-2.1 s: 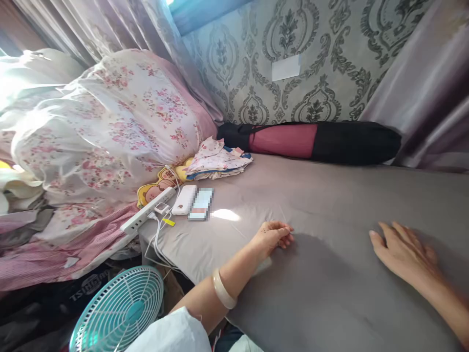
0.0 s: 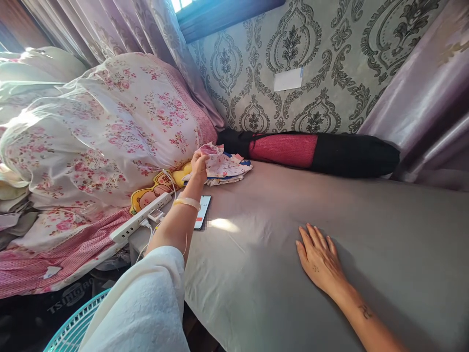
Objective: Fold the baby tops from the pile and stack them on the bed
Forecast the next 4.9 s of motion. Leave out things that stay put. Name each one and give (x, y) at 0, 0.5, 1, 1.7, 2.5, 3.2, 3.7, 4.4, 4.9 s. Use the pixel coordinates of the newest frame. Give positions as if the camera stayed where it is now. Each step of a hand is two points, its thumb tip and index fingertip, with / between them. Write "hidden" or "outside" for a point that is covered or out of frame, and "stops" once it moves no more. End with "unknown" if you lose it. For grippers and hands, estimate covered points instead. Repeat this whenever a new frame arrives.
pink heart-print baby top: (218, 162) (241, 161) (268, 171) (293, 219) (302, 230) (305, 226) (322, 230) (336, 227) (349, 205)
left hand: (209, 156)/(204, 156) (238, 152)/(233, 155) (261, 147)/(261, 149) (280, 167)/(279, 180) (306, 187)/(302, 182) (293, 198)/(286, 199) (279, 183)/(276, 180) (288, 140)/(286, 139) (292, 139)/(288, 139)
right hand: (300, 242)/(300, 229) (299, 242)/(299, 229) (301, 242)/(300, 229) (335, 227)/(324, 222) (325, 213)/(318, 212) (346, 211)/(339, 208) (432, 208)/(413, 202) outside outside

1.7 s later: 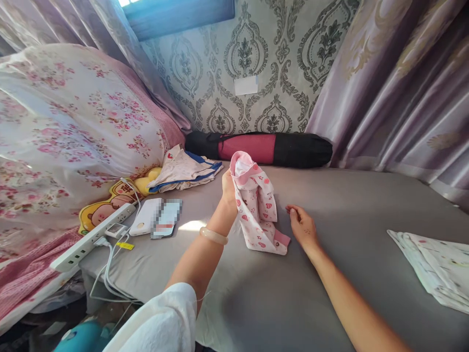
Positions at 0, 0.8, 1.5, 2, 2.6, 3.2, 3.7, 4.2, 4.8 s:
pink heart-print baby top: (256, 207) (264, 216) (266, 211) (274, 207) (278, 201) (290, 185) (285, 219) (289, 197) (293, 202)
left hand: (241, 163)/(242, 175) (262, 178)/(261, 174) (253, 189)/(249, 191) (235, 175)/(235, 174) (236, 137)/(236, 137) (245, 137)/(242, 137) (252, 142)/(244, 144) (251, 154)/(243, 147) (255, 148)/(250, 148)
right hand: (291, 209)/(284, 207) (280, 198)/(277, 199) (294, 194)/(291, 193) (336, 180)/(330, 179) (392, 155)/(384, 158) (373, 135)/(372, 143) (383, 162)/(381, 158) (394, 165)/(390, 165) (388, 147)/(382, 152)

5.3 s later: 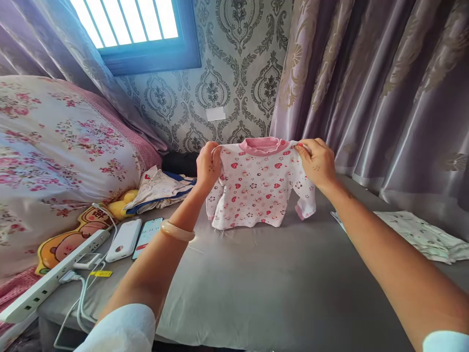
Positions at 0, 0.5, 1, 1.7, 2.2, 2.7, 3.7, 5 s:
pink heart-print baby top: (256, 186) (259, 190) (255, 237) (253, 245) (251, 234) (253, 237) (258, 233) (248, 226)
left hand: (219, 148)/(221, 150) (206, 160)/(209, 153) (214, 172)/(214, 173) (228, 198)/(228, 199) (228, 193)/(228, 195) (241, 194)/(239, 196) (260, 201)/(261, 201) (280, 208)/(280, 201)
right hand: (297, 145)/(295, 146) (312, 155)/(308, 150) (295, 168)/(292, 166) (274, 198)/(275, 199) (270, 194)/(271, 196) (261, 194)/(261, 195) (311, 218)/(310, 219) (287, 228)/(297, 235)

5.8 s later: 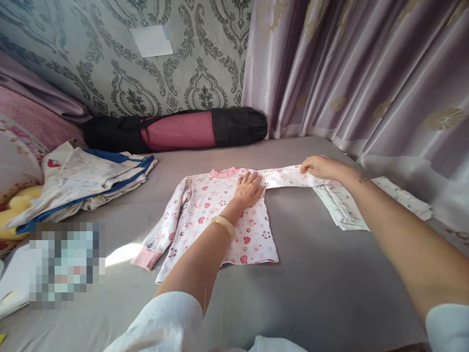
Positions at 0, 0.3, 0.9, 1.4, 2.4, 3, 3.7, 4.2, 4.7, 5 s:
pink heart-print baby top: (220, 213) (221, 215) (221, 215) (221, 214) (224, 213) (217, 219) (225, 213) (227, 214) stops
left hand: (263, 187)/(262, 178) (265, 188)/(265, 179) (267, 188)/(264, 179) (267, 187)/(257, 177) (259, 200)/(253, 187) (155, 224)/(151, 220) (140, 226)/(132, 233) (104, 182)/(112, 175) (120, 184)/(119, 178) (166, 181)/(167, 174)
right hand: (311, 172)/(302, 174) (310, 170)/(302, 171) (313, 171)/(312, 171) (266, 168)/(263, 169) (273, 178)/(276, 171) (211, 189)/(209, 181) (193, 185)/(188, 179) (186, 187)/(189, 178) unknown

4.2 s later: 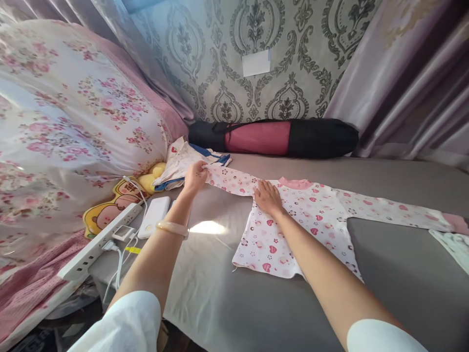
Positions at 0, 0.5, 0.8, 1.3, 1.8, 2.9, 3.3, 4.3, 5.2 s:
left hand: (204, 170)/(208, 166) (208, 174)/(208, 169) (240, 179)/(241, 174) (242, 178)/(241, 175) (242, 212)/(238, 213) (256, 251)/(248, 231) (249, 251)/(245, 245) (272, 217)/(261, 202) (293, 209)/(285, 197)

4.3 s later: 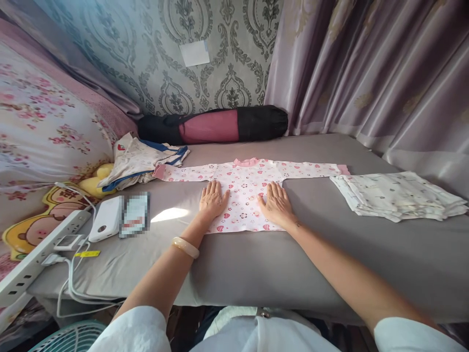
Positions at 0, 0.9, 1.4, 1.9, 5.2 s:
left hand: (228, 191)/(219, 182) (245, 182)/(240, 174) (246, 169)/(238, 163) (246, 165)/(236, 162) (247, 166)/(240, 161)
right hand: (259, 196)/(269, 184) (252, 182)/(256, 174) (252, 170)/(258, 163) (252, 166)/(259, 160) unknown

